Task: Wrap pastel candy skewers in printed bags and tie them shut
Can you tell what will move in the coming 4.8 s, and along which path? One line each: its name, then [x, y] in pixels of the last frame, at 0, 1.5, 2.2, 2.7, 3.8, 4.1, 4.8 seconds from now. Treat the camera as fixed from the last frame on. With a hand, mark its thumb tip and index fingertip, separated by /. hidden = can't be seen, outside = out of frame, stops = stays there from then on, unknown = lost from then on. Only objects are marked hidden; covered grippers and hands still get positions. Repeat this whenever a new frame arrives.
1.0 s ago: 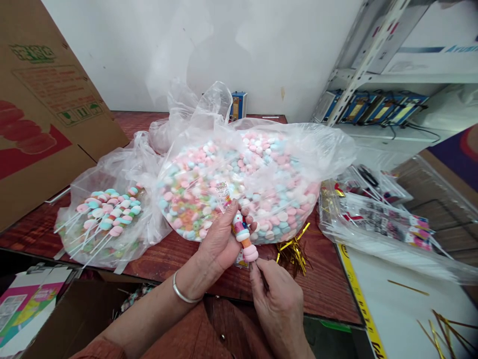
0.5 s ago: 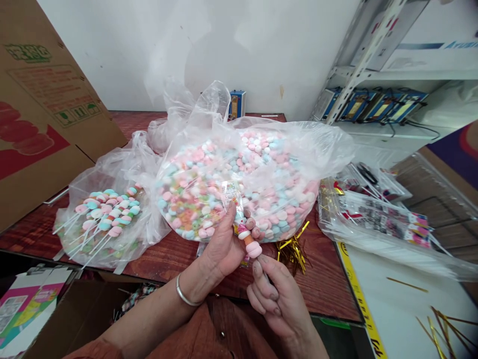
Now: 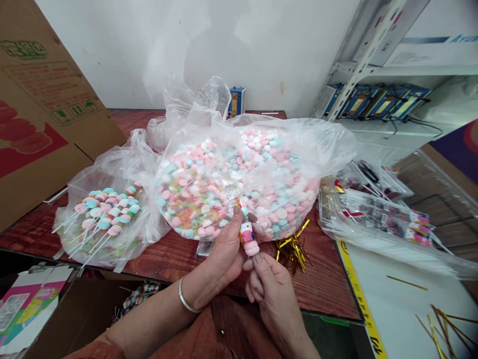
pastel candy skewer: [248, 237] [260, 229] [256, 238] [245, 222] [279, 244] [280, 247] [281, 236]
printed clear candy bag: [238, 210] [258, 222] [255, 232] [246, 220] [285, 243] [288, 245] [287, 233]
left hand: [240, 204]/[253, 215] [272, 243]/[277, 253] [265, 259]/[264, 258] [247, 239]/[250, 244] [258, 253]/[265, 247] [259, 249]/[265, 249] [262, 248]/[269, 244]
right hand: [257, 253]/[249, 269] [271, 247]/[264, 254] [262, 267]/[253, 271] [295, 280]/[292, 282] [264, 257]/[263, 271] [267, 259]/[264, 267] [271, 249]/[266, 248]

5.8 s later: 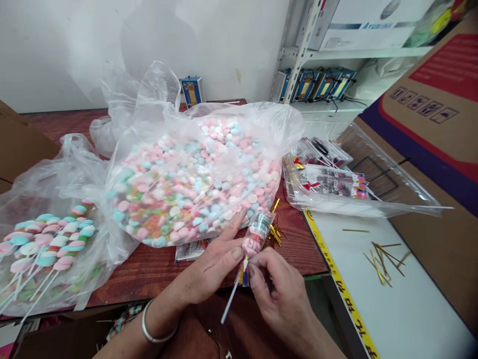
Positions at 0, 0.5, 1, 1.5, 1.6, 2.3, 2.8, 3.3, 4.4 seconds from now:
pastel candy skewer: [254, 239] [140, 323] hidden hidden hidden hidden hidden hidden hidden
printed clear candy bag: [257, 232] [138, 327] hidden hidden hidden hidden hidden hidden hidden
printed clear candy bag: hidden hidden hidden [212, 234] [217, 232] [205, 238] [190, 236] [180, 242] outside
left hand: [240, 251]/[262, 245] [163, 268]/[183, 265] [120, 326]/[110, 347] [212, 226]/[216, 224] [215, 224]/[220, 221] [209, 228]/[207, 234] [188, 224]/[194, 232] [180, 234]/[185, 238] outside
right hand: [257, 260]/[254, 270] [224, 258]/[219, 265] [223, 245]/[221, 250] [236, 245]/[242, 221] [232, 239]/[240, 218] [226, 238]/[236, 262] [222, 255]/[214, 239] [203, 243]/[196, 236] [42, 250]/[46, 263]

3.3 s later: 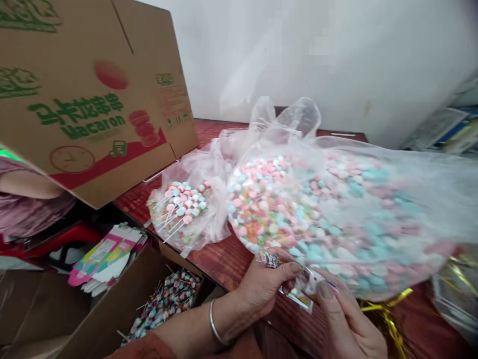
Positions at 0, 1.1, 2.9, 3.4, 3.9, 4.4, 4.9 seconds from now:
printed clear candy bag: [291, 269] [150, 233] [272, 238] [280, 245] [290, 234] [299, 239] [310, 242]
pastel candy skewer: hidden [186, 215] hidden hidden [318, 289] [317, 281] [318, 278]
left hand: [305, 265]/[294, 267] [154, 224]/[154, 233] [277, 237]/[271, 237] [289, 240]/[283, 241] [306, 233]/[302, 229] [312, 234]/[308, 231] [321, 244]/[325, 246]
right hand: [319, 288]/[307, 273] [188, 206]/[186, 216] unknown

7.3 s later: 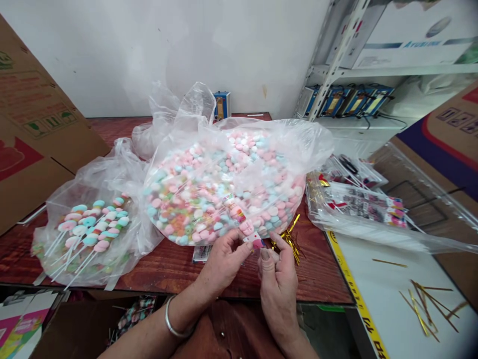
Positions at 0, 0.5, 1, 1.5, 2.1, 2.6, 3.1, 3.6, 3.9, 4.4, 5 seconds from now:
printed clear candy bag: [242, 220] [242, 222] [249, 232] [241, 222] [288, 245] [285, 235] [273, 219] [277, 220] [273, 223] [283, 243] [98, 323]
pastel candy skewer: [245, 225] [245, 229] [251, 237] [242, 226] [285, 246] [281, 237] [271, 224] [273, 224] [271, 228] [280, 252] [101, 317]
gold twist tie: hidden hidden hidden hidden hidden [265, 233] [266, 239] [259, 238] [265, 243] [272, 271] hidden
left hand: [257, 241]/[259, 242] [257, 246]/[257, 243] [260, 252]/[261, 250] [247, 238]/[245, 237] [261, 249]/[270, 255] [261, 246]/[269, 240] [273, 239]/[267, 244] [258, 236]/[265, 237] [269, 244]/[278, 241] [260, 260]/[296, 259] [126, 325]/[138, 315]

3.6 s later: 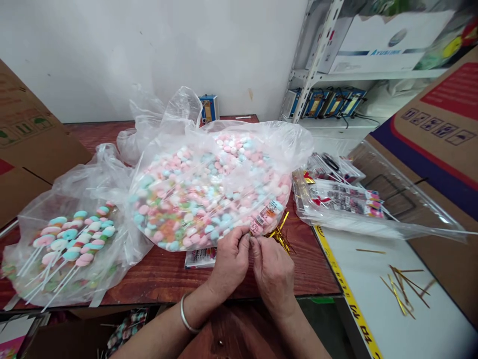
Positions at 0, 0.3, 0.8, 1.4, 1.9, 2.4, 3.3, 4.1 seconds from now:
printed clear candy bag: [266, 218] [262, 222] [272, 240] [82, 342] hidden hidden hidden hidden
pastel candy skewer: [262, 222] [261, 227] [269, 250] [86, 336] hidden hidden hidden hidden
gold twist tie: [249, 237] [256, 242] [263, 269] hidden hidden hidden hidden hidden
printed clear candy bag: hidden hidden hidden hidden hidden [218, 248] [207, 247] [123, 266]
left hand: [249, 236]/[255, 236] [259, 243]/[267, 239] [250, 259]/[283, 254] [114, 341]/[128, 329] [158, 314]/[157, 328] [219, 241]/[223, 237] [208, 234]/[206, 244] [111, 255]/[127, 259]
right hand: [255, 241]/[254, 246] [258, 246]/[255, 247] [269, 266]/[273, 275] [218, 262]/[217, 265] [228, 253]/[226, 262] [242, 257]/[249, 237] [249, 248]/[239, 260] [168, 250]/[162, 246]

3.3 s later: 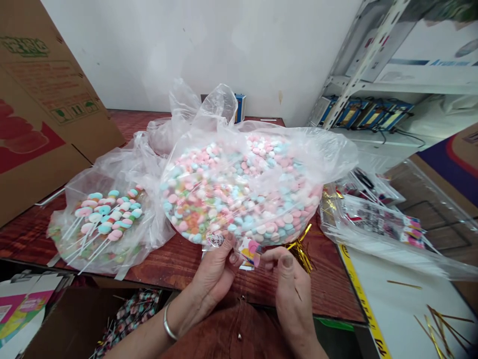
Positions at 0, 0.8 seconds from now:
printed clear candy bag: [234, 246] [158, 249]
left hand: [237, 234]/[230, 243] [151, 237]/[159, 243]
right hand: [280, 256]/[264, 265] [201, 242]/[194, 237]

